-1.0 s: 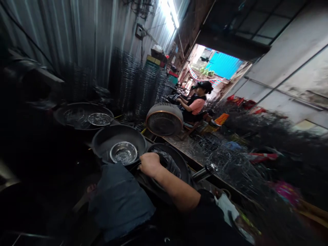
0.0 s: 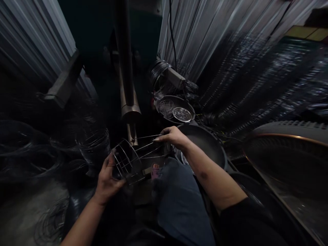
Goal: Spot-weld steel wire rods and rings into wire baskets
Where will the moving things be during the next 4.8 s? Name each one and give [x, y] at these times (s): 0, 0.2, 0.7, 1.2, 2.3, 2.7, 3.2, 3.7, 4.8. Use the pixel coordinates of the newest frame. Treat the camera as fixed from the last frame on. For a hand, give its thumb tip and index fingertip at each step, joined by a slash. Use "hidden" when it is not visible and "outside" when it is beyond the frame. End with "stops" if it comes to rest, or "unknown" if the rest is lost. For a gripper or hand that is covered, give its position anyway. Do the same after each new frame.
small steel wire basket: [126, 161] [126, 159] [125, 154] [124, 152] [125, 150] [126, 149] [127, 148] [126, 151] [121, 149]
U-shaped steel wire rod: [148, 141] [147, 140] [146, 138] [145, 136] [145, 135] stops
left hand: [130, 172]/[115, 149] [129, 169]/[114, 146] [129, 165]/[113, 141] [129, 163]/[113, 138] [129, 161]/[116, 137] [129, 160]/[115, 135] [128, 160]/[117, 137] [129, 162]/[115, 138] [125, 159]/[109, 137]
right hand: [154, 140]/[160, 138] [153, 138]/[159, 137] [153, 134]/[158, 133] [152, 131]/[157, 130] [152, 130]/[157, 129] [151, 130]/[157, 129] [152, 129]/[157, 128] [160, 128]/[162, 126] [153, 133]/[158, 133]

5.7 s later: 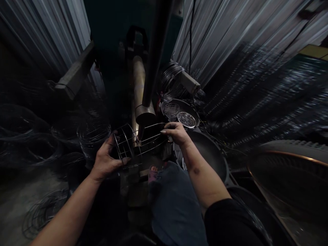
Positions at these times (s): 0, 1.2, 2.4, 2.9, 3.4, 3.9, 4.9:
small steel wire basket: [128, 145] [129, 143] [133, 142] [130, 145] [125, 175] [123, 213] [127, 195]
U-shaped steel wire rod: [153, 132] [153, 130] [155, 129] [152, 130] [157, 162] [149, 185] [148, 182]
right hand: [160, 132]/[164, 131] [161, 130]/[164, 130] [160, 129]/[164, 129] [160, 130]/[163, 128] [166, 170]/[166, 165] [137, 205]/[138, 201] [143, 170]/[143, 166]

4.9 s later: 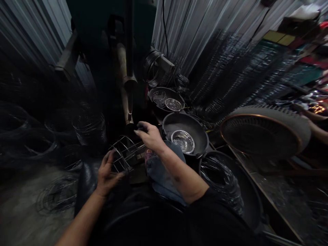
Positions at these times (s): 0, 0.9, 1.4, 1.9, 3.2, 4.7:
small steel wire basket: [125, 154] [117, 158] [116, 159] [125, 144] [123, 123] [122, 122]
U-shaped steel wire rod: [139, 142] [134, 138] [134, 138] [144, 127] [141, 110] [139, 103]
left hand: [128, 168]/[115, 149] [121, 165]/[105, 150] [119, 167]/[104, 151] [130, 154]/[115, 137] [130, 135]/[114, 117] [130, 132]/[113, 118]
right hand: [134, 133]/[135, 131] [131, 137]/[134, 136] [130, 141]/[134, 138] [138, 122]/[142, 126] [137, 100]/[139, 109] [133, 102]/[138, 107]

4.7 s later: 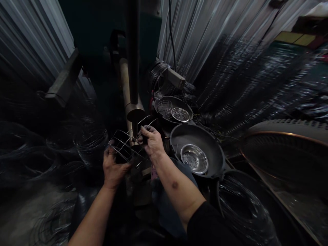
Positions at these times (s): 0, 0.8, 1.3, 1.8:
small steel wire basket: [126, 148] [126, 146] [127, 148] [141, 212]
U-shaped steel wire rod: [145, 125] [145, 124] [145, 125] [148, 171]
left hand: [135, 157]/[116, 141] [136, 156]/[120, 142] [133, 156]/[121, 146] [111, 208]/[108, 198]
right hand: [139, 125]/[145, 129] [139, 123]/[143, 127] [139, 123]/[144, 126] [145, 192]/[146, 183]

